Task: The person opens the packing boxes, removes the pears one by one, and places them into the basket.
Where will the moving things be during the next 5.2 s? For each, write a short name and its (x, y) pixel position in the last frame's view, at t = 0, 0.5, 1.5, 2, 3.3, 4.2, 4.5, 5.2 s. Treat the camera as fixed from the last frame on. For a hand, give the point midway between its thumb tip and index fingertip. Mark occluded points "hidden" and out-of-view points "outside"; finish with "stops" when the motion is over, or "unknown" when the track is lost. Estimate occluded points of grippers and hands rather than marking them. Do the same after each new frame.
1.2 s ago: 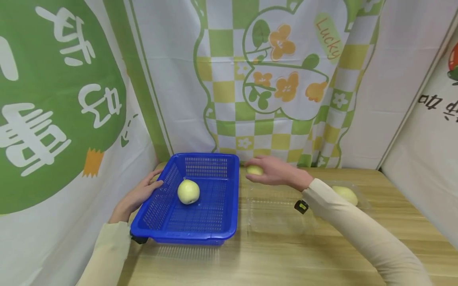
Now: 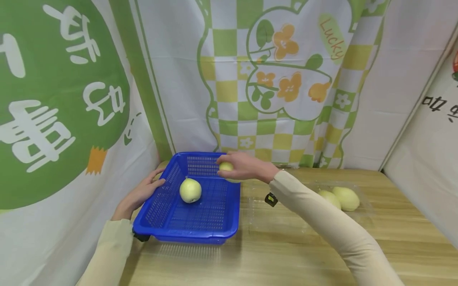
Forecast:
yellow pear: (229, 170) (221, 168) (214, 169) (211, 173) (213, 185) (217, 190) stops
right hand: (212, 169) (204, 166) (195, 167) (192, 170) (199, 185) (201, 170) (202, 168) (213, 167)

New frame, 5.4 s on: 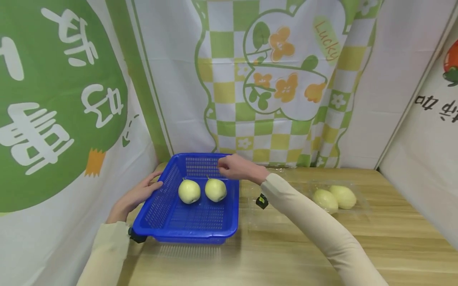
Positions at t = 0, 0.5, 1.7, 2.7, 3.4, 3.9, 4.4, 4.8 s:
left hand: (159, 175) (157, 179) (154, 187) (193, 184) (236, 196) (259, 204) (278, 213) (296, 214)
right hand: (217, 170) (234, 169) (319, 166) (346, 165) (355, 175) (354, 185) (350, 188) (349, 191)

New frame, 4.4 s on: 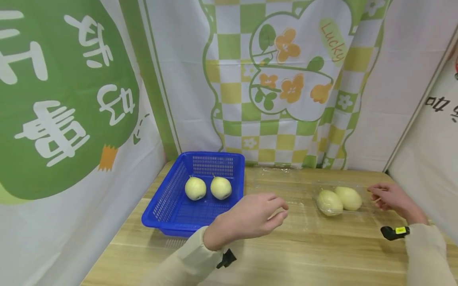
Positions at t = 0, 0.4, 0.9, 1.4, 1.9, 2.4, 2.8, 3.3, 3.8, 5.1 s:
left hand: (280, 210) (298, 212) (309, 208) (318, 208) (333, 206) (335, 206) (342, 206) (341, 209) (343, 207) (347, 210)
right hand: (356, 189) (355, 193) (355, 193) (355, 194) (356, 194) (357, 194) (357, 194) (356, 195) (356, 197) (362, 204)

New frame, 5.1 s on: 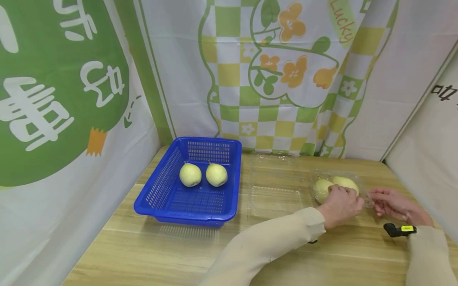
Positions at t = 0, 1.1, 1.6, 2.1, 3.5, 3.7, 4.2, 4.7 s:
left hand: (343, 201) (343, 200) (342, 203) (344, 205) (334, 204) (329, 201) (322, 196) (334, 206)

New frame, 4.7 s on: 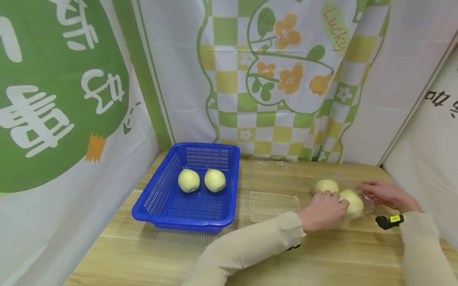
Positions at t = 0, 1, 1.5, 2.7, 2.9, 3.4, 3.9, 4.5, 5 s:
left hand: (332, 210) (326, 206) (316, 204) (315, 191) (311, 188) (315, 190) (338, 204) stops
right hand: (346, 186) (348, 192) (348, 189) (354, 187) (356, 189) (355, 190) (356, 195) (357, 200) (353, 193)

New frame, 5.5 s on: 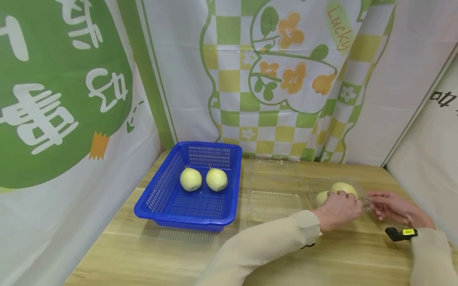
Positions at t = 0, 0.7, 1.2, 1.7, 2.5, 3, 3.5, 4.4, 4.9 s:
left hand: (342, 205) (341, 203) (338, 197) (335, 194) (337, 193) (339, 193) (340, 194) (340, 195) (342, 183)

